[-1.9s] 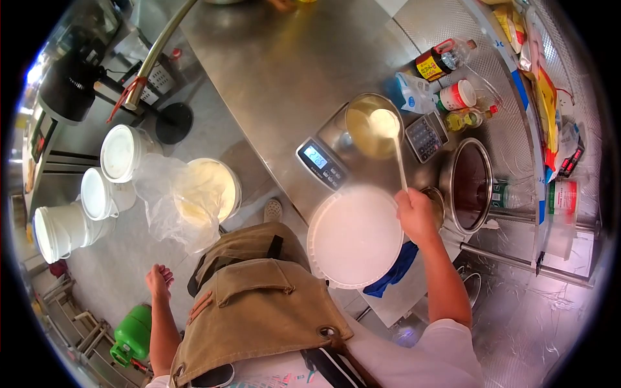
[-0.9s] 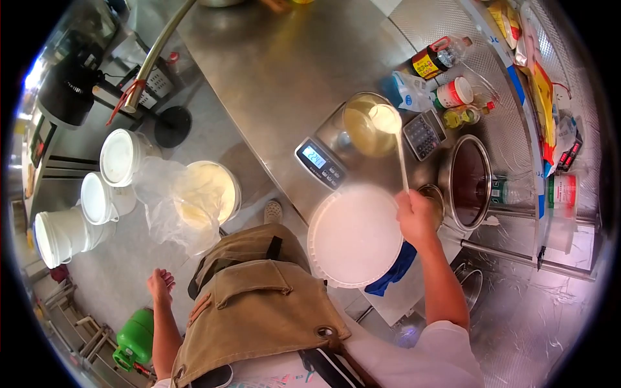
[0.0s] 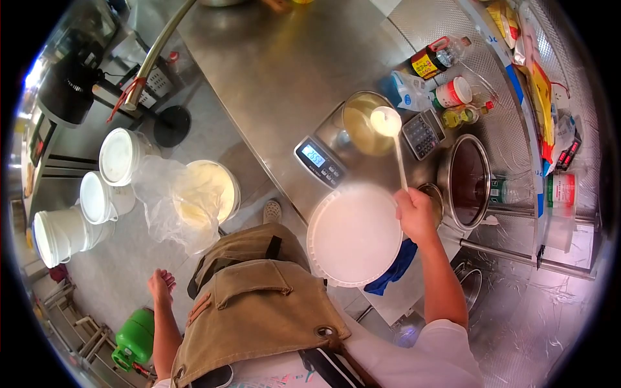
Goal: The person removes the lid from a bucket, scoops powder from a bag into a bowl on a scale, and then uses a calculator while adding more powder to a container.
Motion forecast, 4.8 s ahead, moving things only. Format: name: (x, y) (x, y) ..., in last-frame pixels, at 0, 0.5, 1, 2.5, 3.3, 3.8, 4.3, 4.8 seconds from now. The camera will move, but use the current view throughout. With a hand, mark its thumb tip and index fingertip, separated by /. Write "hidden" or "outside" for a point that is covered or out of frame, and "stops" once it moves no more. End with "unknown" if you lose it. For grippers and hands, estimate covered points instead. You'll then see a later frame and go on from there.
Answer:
long-handled metal ladle: (397, 142) (399, 140) (404, 138) (182, 225) (189, 206) (169, 220) (167, 222) (166, 225)
left hand: (156, 269)/(163, 273) (157, 269)/(164, 272) (161, 270)/(168, 273) (153, 242)/(156, 255) (146, 241)/(149, 247) (143, 239)/(152, 247) (146, 260)/(156, 266) (145, 257)/(153, 263)
right hand: (400, 192)/(395, 201) (400, 196)/(401, 198) (403, 193)/(404, 201) (208, 263)/(210, 273) (195, 220)/(196, 223) (184, 235)/(186, 241) (184, 237)/(186, 243) (196, 251)/(196, 264)

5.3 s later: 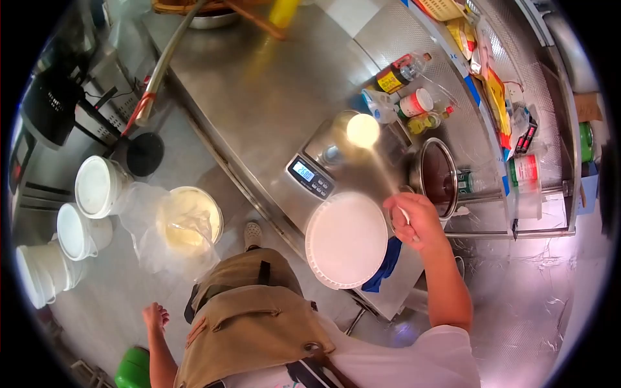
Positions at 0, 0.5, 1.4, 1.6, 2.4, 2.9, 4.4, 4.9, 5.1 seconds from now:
long-handled metal ladle: (376, 157) (381, 154) (382, 155) (382, 157) (382, 162) (384, 160) (383, 160) (323, 172) (250, 204)
left hand: (157, 303)/(158, 310) (160, 296)/(162, 303) (161, 304)/(163, 310) (160, 304)/(164, 310) (160, 305)/(163, 311) (161, 305)/(164, 312) (161, 305)/(163, 312) (162, 309)/(166, 315) (166, 314)/(170, 319)
right hand: (398, 198)/(388, 207) (385, 191)/(382, 202) (385, 194)/(381, 202) (385, 195)/(380, 204) (391, 195)/(385, 201) (385, 197)/(379, 204) (395, 194)/(387, 200) (364, 222)/(353, 232) (305, 246)/(296, 259)

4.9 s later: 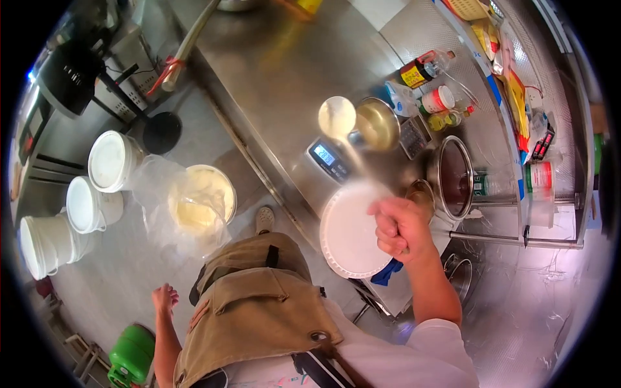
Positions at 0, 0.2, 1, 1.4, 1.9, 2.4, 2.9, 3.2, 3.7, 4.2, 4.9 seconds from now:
long-handled metal ladle: (349, 147) (273, 175) (190, 207) (193, 203) (177, 210) hidden hidden hidden hidden hidden hidden
clear plastic bag of powder: (180, 205) (180, 205) (180, 205) (180, 205) (178, 208) (186, 175) (211, 189) (203, 198) (206, 196) (207, 203) (203, 201)
left hand: (166, 285)/(169, 291) (170, 291)/(173, 296) (165, 300)/(172, 304) (182, 271)/(187, 274) (199, 245)/(187, 234) (184, 195)/(187, 196) (191, 207)/(177, 197) (192, 213)/(185, 201) (195, 201)/(199, 205) (204, 186)/(197, 181) (213, 207)/(209, 190)
right hand: (386, 202)/(375, 212) (325, 222)/(314, 235) (196, 219)/(203, 220) (195, 210)/(195, 216) (181, 225)/(181, 228) (174, 224)/(167, 222) (216, 193)/(223, 189) (195, 191)/(192, 193) (190, 198)/(188, 191) (201, 200)/(201, 189) (327, 274)/(333, 260)

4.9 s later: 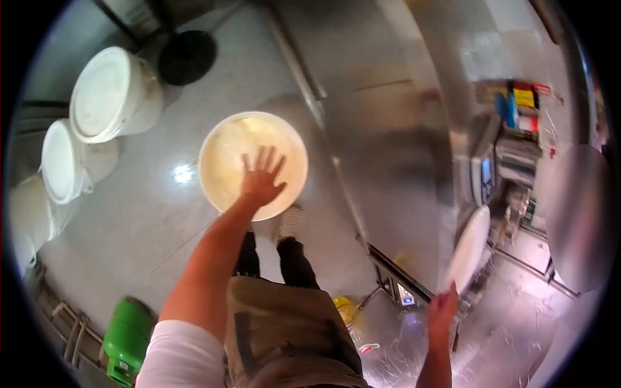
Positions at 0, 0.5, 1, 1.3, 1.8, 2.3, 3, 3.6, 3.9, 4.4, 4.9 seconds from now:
round white bucket lid: (470, 249) (462, 247) (481, 342) (306, 210) (270, 170) (270, 171) (254, 162) (208, 176) (144, 194) (97, 202) (98, 203)
clear plastic bag of powder: (252, 163) (245, 158) (238, 141) (238, 141) hidden hidden hidden hidden hidden hidden hidden
white bucket of powder: (253, 166) (253, 166) (253, 166) (253, 166) (253, 166) (253, 166) (254, 168) (211, 179) (155, 195) (116, 197) (114, 194)
white bucket with stained lid: (115, 95) (115, 95) (115, 95) (115, 95) (115, 95) (115, 95) (115, 95) (115, 95) (115, 95) (112, 90) (119, 121)
left hand: (282, 183)/(280, 156) (265, 184)/(263, 160) (366, 251)/(367, 240) (238, 208)/(232, 213) (235, 142)/(223, 125) (225, 116)/(232, 135) (223, 132)/(212, 136) (163, 165)/(158, 169) (112, 197)/(114, 205) (81, 222)/(89, 229) (86, 230)/(95, 233)
right hand: (439, 296)/(450, 283) (429, 288)/(451, 270) (445, 381)/(464, 362) (354, 232)/(352, 232) (310, 182)/(312, 181) (317, 182)/(317, 180) (302, 167)/(304, 167) (253, 165)/(254, 166) (171, 170)/(178, 172) (121, 100)/(129, 100) (124, 95)/(139, 83)

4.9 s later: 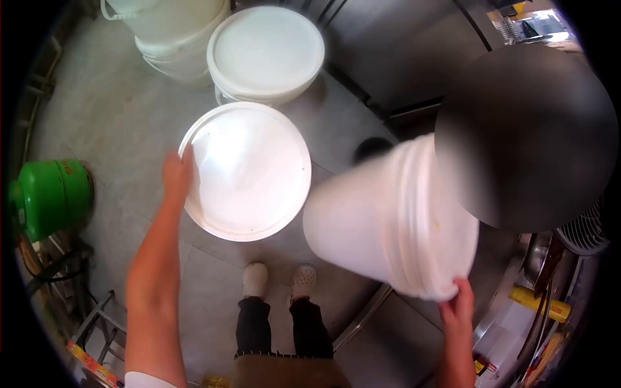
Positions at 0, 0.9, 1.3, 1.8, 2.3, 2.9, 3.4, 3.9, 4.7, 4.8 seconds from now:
round white bucket lid: (244, 171) (313, 187) (337, 150) (341, 157) (328, 138) hidden hidden hidden hidden hidden
white bucket of powder: (246, 174) (293, 184) (318, 159) (342, 173) (319, 146) (328, 105) hidden hidden hidden hidden
white bucket with stained lid: (393, 218) (418, 178) (433, 157) (436, 153) (444, 170) (403, 178) (392, 182) (287, 229) (247, 209) (235, 193)
left hand: (188, 146)/(183, 158) (291, 184)/(305, 180) (330, 161)/(320, 170) (331, 132)/(321, 137) (325, 123)/(317, 130) (371, 82)/(358, 88) (359, 85)/(343, 88) (321, 148)/(309, 156) (294, 192)/(292, 198) (294, 188)/(293, 194)
right hand: (457, 277)/(450, 265) (507, 252)/(495, 237) (523, 218)/(512, 207) (468, 200)/(458, 191) (384, 166)/(382, 165) (367, 164)/(367, 165) (358, 179)/(360, 178) (355, 192)/(356, 191) (334, 220)/(334, 217) (320, 253)/(322, 247)

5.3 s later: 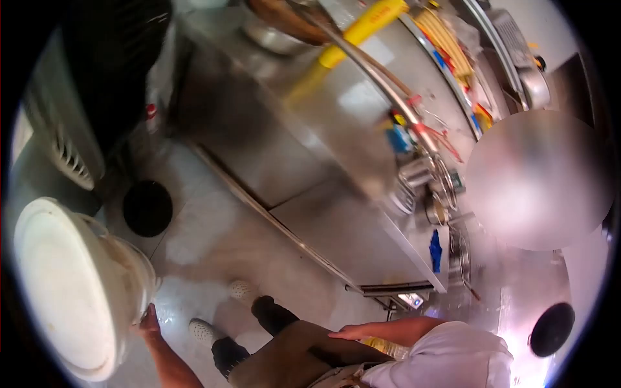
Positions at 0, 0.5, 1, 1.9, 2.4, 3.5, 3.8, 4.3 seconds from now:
white bucket of powder: (144, 281) hidden hidden hidden hidden (213, 259) stops
white bucket with stained lid: (82, 286) hidden hidden hidden hidden (179, 262) stops
jar with red and green label: hidden (503, 162) (503, 162) (505, 160) hidden (458, 226) (438, 240) (437, 232)
small white jar lid: hidden (510, 158) (510, 158) (510, 158) hidden (471, 214) (456, 225) (469, 206)
left hand: (126, 315)/(134, 303) (279, 278)/(266, 282) (424, 202)/(412, 202) (432, 208)/(425, 209) (380, 273)/(373, 277) (472, 226)/(474, 204) (461, 235)/(460, 217) (462, 212)/(449, 202)
right hand: (329, 327)/(335, 324) (372, 327)/(373, 330) (427, 251)/(423, 252) (504, 155)/(501, 160) (492, 152)/(494, 154) (460, 230)/(458, 215) (436, 247)/(440, 227) (439, 239)/(438, 226)

